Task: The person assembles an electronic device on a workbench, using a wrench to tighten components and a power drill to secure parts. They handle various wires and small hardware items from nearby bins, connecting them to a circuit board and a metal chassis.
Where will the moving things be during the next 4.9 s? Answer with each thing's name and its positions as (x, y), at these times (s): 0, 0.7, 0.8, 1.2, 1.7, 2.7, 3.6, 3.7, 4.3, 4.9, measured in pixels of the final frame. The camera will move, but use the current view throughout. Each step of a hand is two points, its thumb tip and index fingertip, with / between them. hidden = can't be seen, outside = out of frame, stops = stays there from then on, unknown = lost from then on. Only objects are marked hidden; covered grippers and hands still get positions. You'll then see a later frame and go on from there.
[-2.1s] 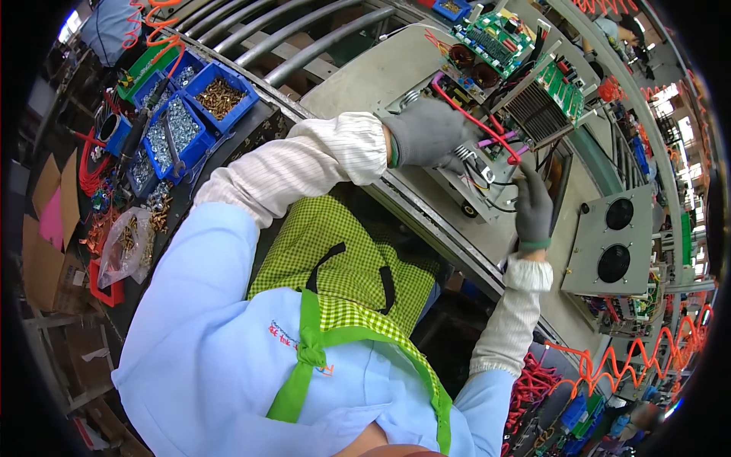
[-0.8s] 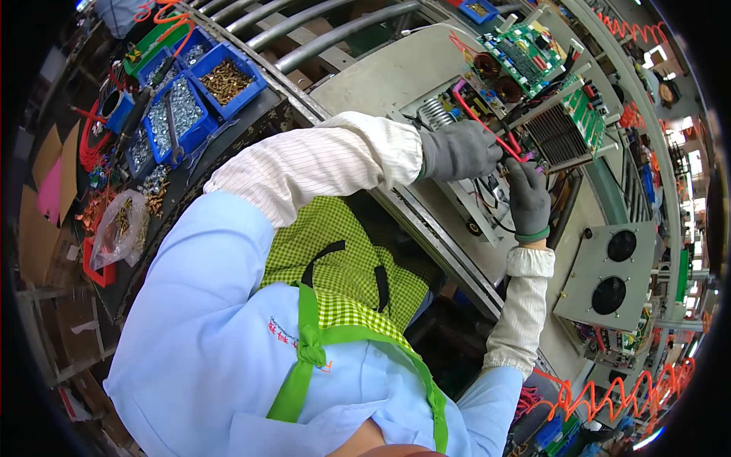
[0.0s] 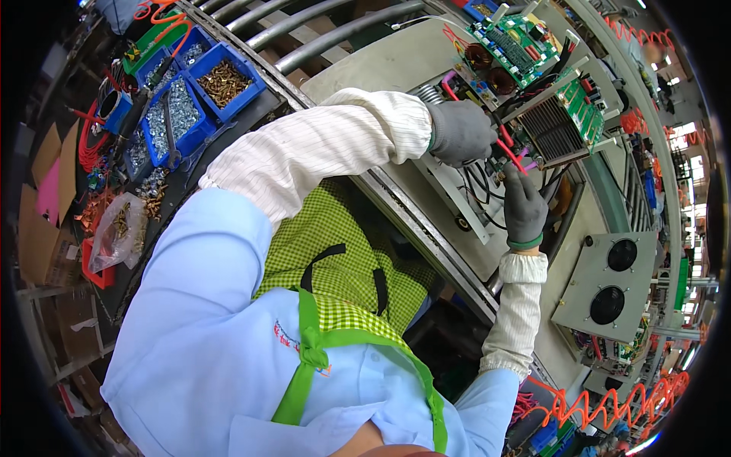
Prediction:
left hand: (460, 156)/(470, 150) (489, 181)/(500, 144) (513, 163)/(506, 151) (485, 201)/(492, 189) (471, 230)/(481, 211) (481, 237)/(488, 237) (487, 179)/(496, 185) (487, 180)/(495, 185) (484, 192)/(487, 184) (476, 186)/(485, 186)
right hand: (514, 183)/(507, 163) (516, 202)/(531, 174) (519, 214)/(538, 188) (478, 221)/(492, 200) (486, 227)/(494, 221) (490, 242)/(493, 240) (499, 176)/(501, 168) stops

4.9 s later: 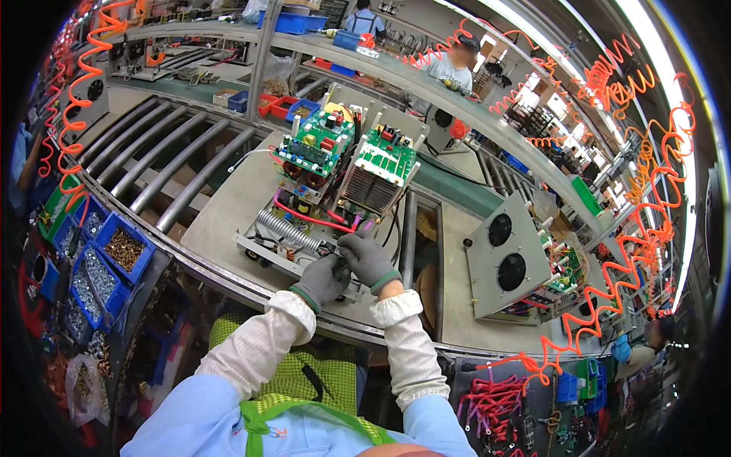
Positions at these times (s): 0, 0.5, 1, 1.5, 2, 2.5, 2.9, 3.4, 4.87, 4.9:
silver open-end wrench: (130, 307) (130, 307) (130, 307) (130, 307) (130, 307) (130, 307) (130, 307) (129, 301) (140, 296) (140, 297)
black pneumatic power drill: hidden hidden hidden hidden hidden hidden (439, 376) (429, 369) (490, 265) (481, 258)
left hand: (340, 264)/(347, 260) (341, 258)/(344, 252) (344, 261)/(345, 247) (337, 253)/(340, 248) (342, 258)/(341, 249) (338, 264)/(342, 249) (321, 287)/(327, 273) (133, 315)/(125, 306) (137, 298)/(135, 292) (137, 299)/(135, 292)
right hand: (345, 249)/(343, 242) (344, 249)/(349, 242) (334, 245)/(353, 251) (340, 245)/(350, 238) (334, 241)/(346, 247) (341, 241)/(353, 246) (358, 246)/(369, 249) (391, 381)/(389, 383) (453, 263)/(480, 230) (447, 251)/(472, 220)

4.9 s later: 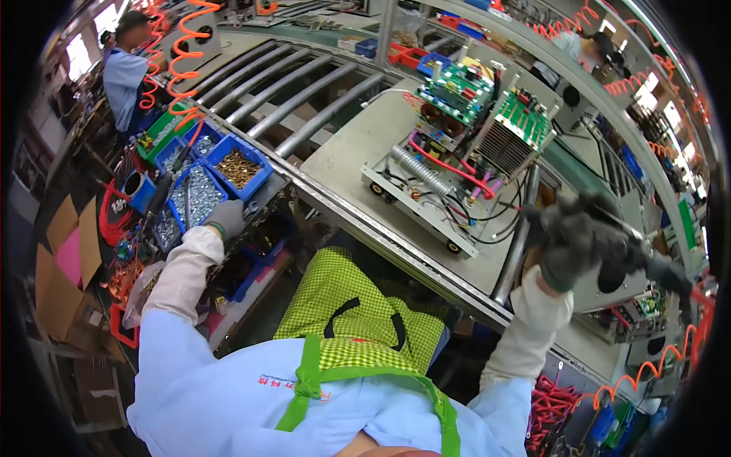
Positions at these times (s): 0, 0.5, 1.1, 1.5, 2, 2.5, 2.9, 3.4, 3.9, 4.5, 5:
silver open-end wrench: (244, 216) (282, 227) (370, 251) (454, 247) (458, 240) (464, 245) (467, 253) stops
black pneumatic power drill: (603, 241) (601, 212) (589, 190) (571, 169) (559, 159) (556, 153) (556, 152) (544, 145) stops
left hand: (241, 217)/(240, 211) (246, 223)/(246, 214) (399, 223)/(409, 212) (470, 246)/(473, 236) (478, 228)/(479, 224) (477, 210)/(479, 217) (483, 205)/(484, 218) (482, 203)/(485, 221) (482, 204)/(483, 219) (489, 205)/(481, 217) (490, 204)/(481, 213)
right hand: (575, 224)/(602, 199) (576, 199)/(591, 169) (573, 171)/(579, 148) (554, 154)/(556, 139) (545, 142)/(547, 135) (544, 136)/(546, 132) (545, 136)/(544, 135) (524, 139)/(525, 129) (529, 130)/(524, 131) stops

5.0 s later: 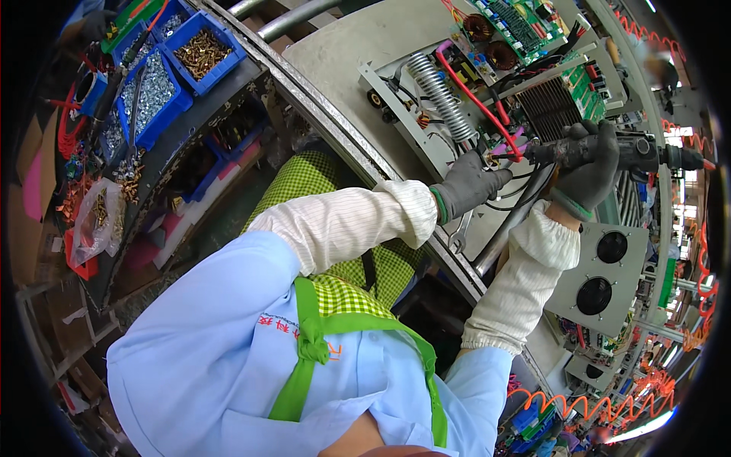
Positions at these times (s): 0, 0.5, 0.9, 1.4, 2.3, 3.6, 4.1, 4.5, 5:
silver open-end wrench: (467, 216) (468, 217) (458, 204) (375, 194) hidden (177, 136) stops
black pneumatic power drill: (611, 152) (612, 158) (635, 167) (519, 327) (475, 326) (478, 319) stops
left hand: (517, 172)/(500, 175) (514, 174)/(500, 174) (504, 171)/(497, 179) (432, 190)/(440, 190) (199, 107)/(187, 90) (149, 97)/(154, 90) (157, 104)/(160, 95) (160, 92)/(161, 85) (92, 108)/(97, 103)
right hand: (612, 128)/(596, 121) (611, 134)/(599, 124) (627, 143)/(626, 132) (513, 317)/(531, 310) (480, 322)/(494, 316) (348, 204)/(352, 190) (220, 69)/(209, 56) (215, 58)/(213, 55) (218, 42)/(214, 38)

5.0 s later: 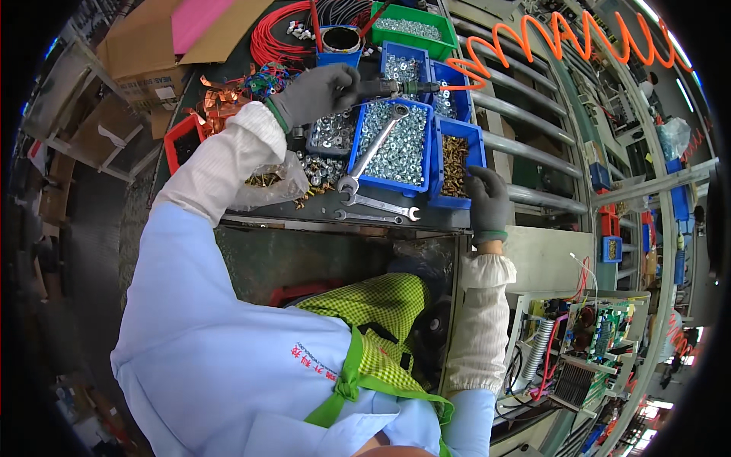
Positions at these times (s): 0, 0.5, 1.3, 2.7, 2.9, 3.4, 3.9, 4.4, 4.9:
red cable with purple sleeves and ring terminals: hidden hidden hidden hidden outside hidden outside (496, 438) (525, 440)
left hand: (349, 84)/(357, 88) (336, 128)/(344, 119) (410, 94)/(414, 93) (453, 419)/(447, 422) (452, 414)/(444, 417) (442, 419)/(431, 421) outside/(517, 456) (529, 445)/(512, 446) (561, 437)/(543, 441)
right hand: (472, 179)/(472, 170) (442, 257)/(440, 252) outside outside outside outside outside (476, 433)/(488, 432) (506, 433)/(515, 430)

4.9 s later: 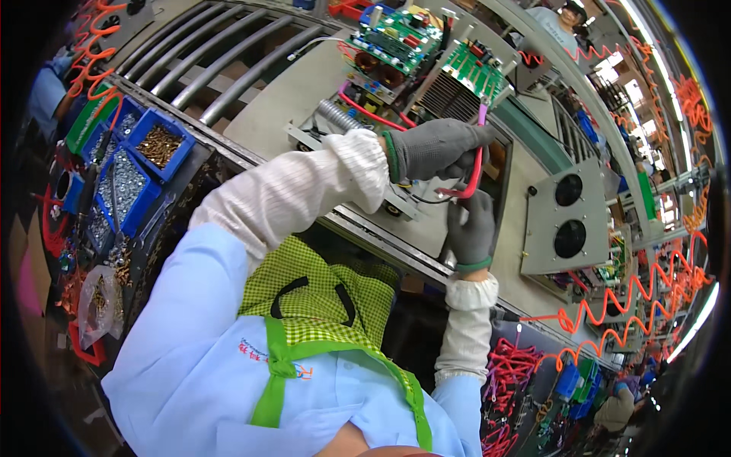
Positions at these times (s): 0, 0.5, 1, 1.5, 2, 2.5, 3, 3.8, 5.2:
red cable with purple sleeves and ring terminals: (474, 183) (457, 166) (460, 152) (462, 144) (482, 151) (481, 150) (483, 150) (483, 153) (439, 142)
left hand: (492, 133)/(481, 160) (465, 126)/(456, 147) (471, 112)/(457, 133) (468, 101)/(466, 121) (485, 116)/(476, 138) (435, 100)/(444, 94) (454, 95)/(457, 100) (461, 87)/(461, 95) (463, 88)/(468, 99)
right hand: (458, 203)/(460, 190) (498, 118)/(502, 113) (472, 81)/(478, 79) (475, 98)/(470, 79) (465, 102)/(471, 79) (461, 94)/(468, 77) (465, 96)/(471, 79) (468, 96)/(472, 79) (472, 95)/(472, 79)

